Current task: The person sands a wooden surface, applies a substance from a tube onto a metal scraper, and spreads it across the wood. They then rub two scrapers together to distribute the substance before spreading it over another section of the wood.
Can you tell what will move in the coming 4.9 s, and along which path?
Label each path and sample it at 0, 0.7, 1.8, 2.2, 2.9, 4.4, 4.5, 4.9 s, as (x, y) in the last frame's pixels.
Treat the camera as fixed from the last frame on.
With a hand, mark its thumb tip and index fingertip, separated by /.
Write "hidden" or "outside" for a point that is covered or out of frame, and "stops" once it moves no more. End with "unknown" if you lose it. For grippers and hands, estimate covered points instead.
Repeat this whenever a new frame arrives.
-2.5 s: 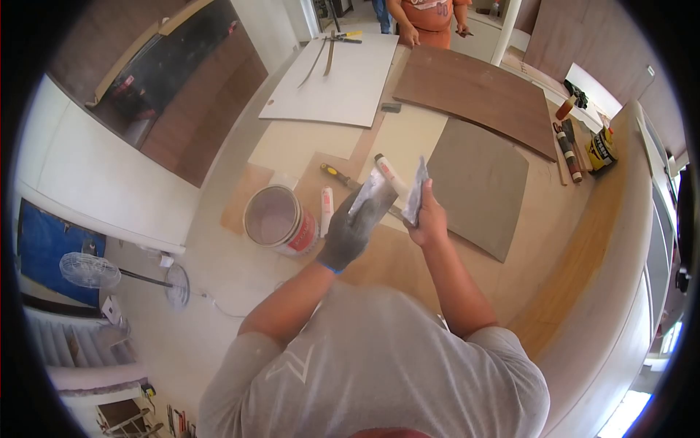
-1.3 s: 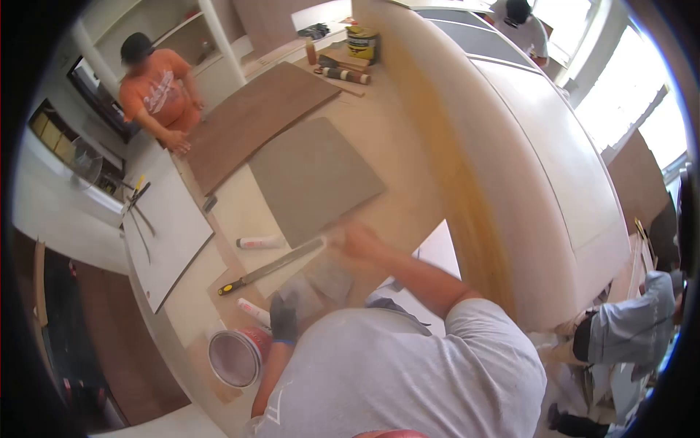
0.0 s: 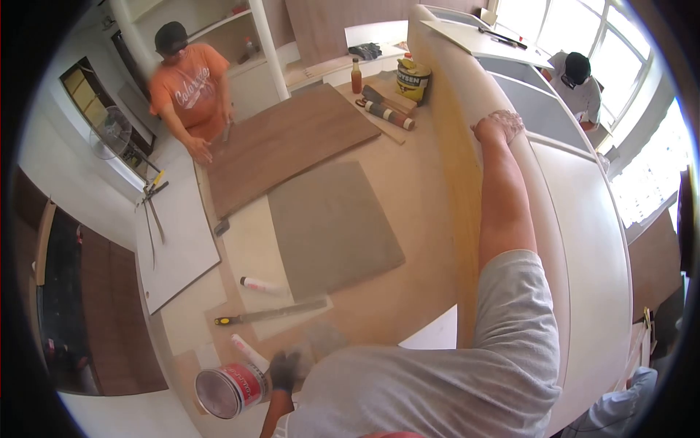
flat metal scraper blade: (299, 356) (302, 360) (301, 369) (293, 385) (301, 376) (405, 372) (384, 365) (348, 357)
left hand: (293, 356)/(291, 355) (295, 355)/(294, 357) (298, 369)/(291, 359) (289, 385)/(292, 377) (295, 380)/(295, 371) (386, 374)/(391, 365) (369, 367)/(372, 361) (342, 353)/(342, 346)
right hand: (475, 126)/(510, 110) (439, 131)/(442, 130) (334, 361)/(333, 328) (325, 362)/(331, 333) (323, 355)/(332, 340) (538, 432)/(576, 399) (540, 430)/(576, 394) (526, 435)/(566, 400)

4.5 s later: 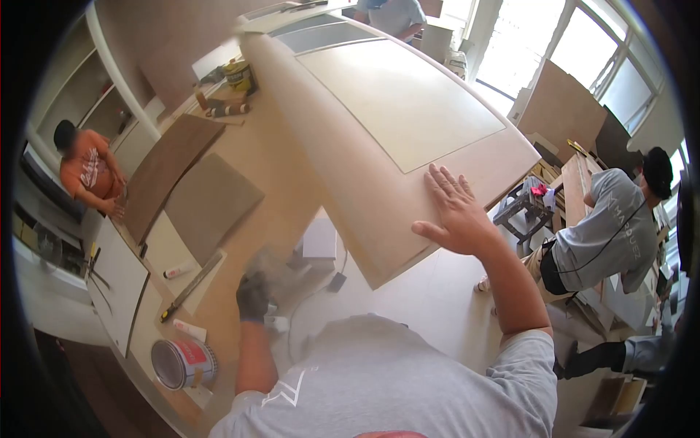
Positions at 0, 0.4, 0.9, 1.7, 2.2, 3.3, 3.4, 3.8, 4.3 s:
flat metal scraper blade: (275, 274) (256, 291) (262, 290) (258, 296) (261, 292) (255, 288) (255, 289) (257, 299) (254, 317)
left hand: (262, 280)/(262, 274) (247, 287)/(248, 284) (250, 287)/(255, 286) (250, 292)/(250, 289) (250, 295)/(248, 290) (249, 290)/(247, 287) (245, 287)/(246, 284) (250, 299)/(250, 296) (246, 318)/(246, 315)
right hand: (414, 223)/(434, 172) (388, 230)/(411, 177) (377, 217)/(403, 172) (494, 145)/(511, 139) (530, 133)/(539, 139) (484, 232)/(490, 225) (445, 271)/(449, 267) (382, 322)/(390, 327) (378, 328)/(382, 336)

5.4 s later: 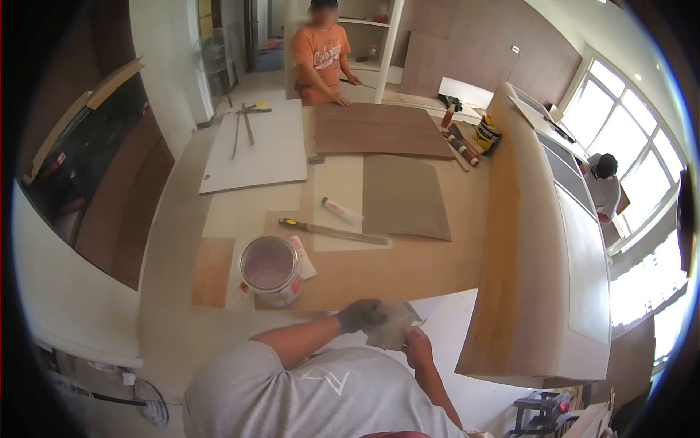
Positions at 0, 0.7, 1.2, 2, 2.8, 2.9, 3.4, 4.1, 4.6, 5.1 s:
flat metal scraper blade: (395, 320) (367, 294) (352, 293) (352, 298) (353, 298) (352, 298) (395, 330) (442, 359) (417, 362) (421, 323)
flat metal scraper blade: (387, 335) hidden hidden hidden hidden hidden (401, 346) (444, 376) (446, 385) (448, 334)
left hand: (386, 317)/(384, 315) (353, 291)/(356, 288) (337, 286)/(341, 286) (340, 298)/(344, 290) (342, 289)/(346, 290) (343, 291)/(347, 290) (388, 326)/(392, 325) (439, 362)/(448, 359) (404, 359)/(418, 353) (419, 321)/(422, 313)
right hand: (409, 328)/(402, 328) (639, 281)/(615, 177) (466, 285)/(447, 247) (387, 384)/(391, 381) (381, 378)/(386, 375) (381, 376)/(386, 373) (416, 345)/(411, 343) (446, 372)/(432, 371) (466, 373)/(445, 368) (474, 314)/(448, 299)

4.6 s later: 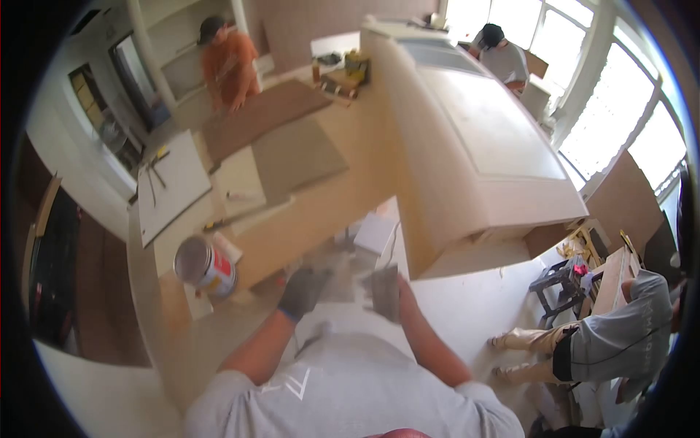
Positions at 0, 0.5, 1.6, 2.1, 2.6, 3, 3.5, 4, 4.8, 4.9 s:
flat metal scraper blade: (336, 280) (313, 241) (279, 234) (279, 230) hidden hidden hidden hidden hidden hidden
flat metal scraper blade: (384, 292) (341, 238) (294, 213) (303, 217) (308, 214) (303, 215) (302, 214) (299, 216) (304, 212) (301, 218)
left hand: (322, 282)/(331, 271) (309, 239)/(311, 232) (276, 226)/(276, 225) (292, 231)/(294, 225) (306, 221)/(306, 216) (315, 214)/(313, 207) (315, 213)/(314, 205) (316, 207)/(316, 203) (318, 219)/(314, 207) (318, 217)/(313, 205)
right hand: (396, 271)/(373, 276) (352, 207)/(325, 208) (294, 203)/(295, 198) (307, 251)/(306, 227) (315, 255)/(311, 229) (319, 255)/(312, 231) stops

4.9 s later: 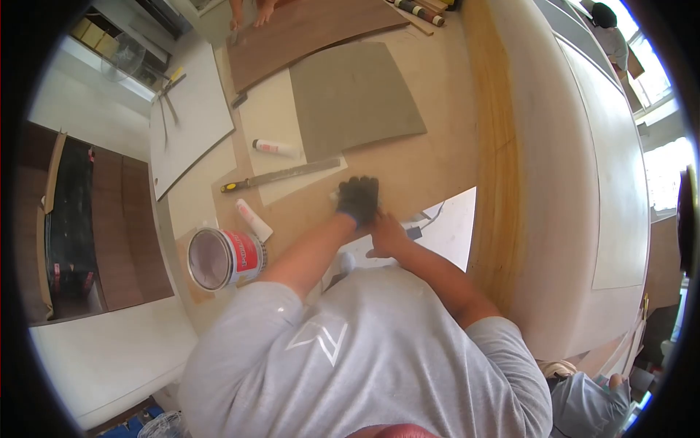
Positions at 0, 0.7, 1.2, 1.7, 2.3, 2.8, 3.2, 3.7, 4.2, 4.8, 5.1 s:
flat metal scraper blade: hidden (317, 209) hidden hidden hidden hidden (319, 187) (312, 233) (311, 226) (387, 211) (409, 240)
flat metal scraper blade: (352, 197) (359, 199) (347, 205) (352, 204) (363, 202) (364, 201) (360, 202) (349, 202) (355, 207) (407, 228) (413, 264)
left hand: (375, 203)/(371, 183) (340, 216)/(341, 206) (327, 223)/(328, 215) (329, 227)/(331, 217) (345, 211)/(344, 203) (347, 205)/(346, 197) (337, 198)/(337, 192) (312, 227)/(312, 218) (305, 216)/(301, 203) (393, 199)/(395, 185) (415, 228)/(419, 213)
right hand: (370, 255)/(367, 220) (367, 251)/(362, 217) (366, 224)/(356, 194) (361, 242)/(355, 206) (369, 236)/(362, 213) (370, 234)/(362, 214) (372, 237)/(367, 220) (362, 229)/(360, 189) (364, 212)/(367, 199) (411, 217)/(394, 219) (431, 252)/(411, 236)

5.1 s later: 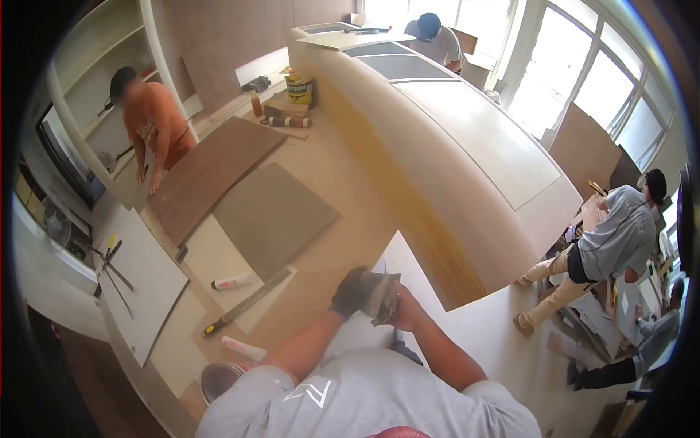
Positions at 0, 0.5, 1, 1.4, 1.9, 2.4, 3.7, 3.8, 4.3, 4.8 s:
flat metal scraper blade: (374, 292) (383, 294) (369, 297) (368, 308) (379, 313) (370, 314) (376, 321) (363, 316) (357, 325) (353, 330)
flat metal scraper blade: (387, 300) (399, 306) (401, 287) (387, 288) (386, 291) (398, 307) (373, 300) (384, 310) (383, 328) (382, 325)
left hand: (372, 281)/(368, 270) (383, 285)/(372, 274) (362, 296)/(355, 283) (360, 306)/(353, 296) (380, 313)/(379, 306) (372, 312)/(370, 301) (371, 323)/(363, 310) (368, 322)/(360, 310) (354, 324)/(345, 309) (351, 328)/(349, 316)
right hand: (393, 282)/(372, 284) (405, 292)/(393, 289) (408, 277)/(399, 275) (390, 281)/(383, 278) (385, 287)/(381, 288) (403, 286)/(381, 294) (395, 285)/(359, 292) (398, 288)/(361, 296) (384, 302)/(347, 314) (385, 296)/(354, 310)

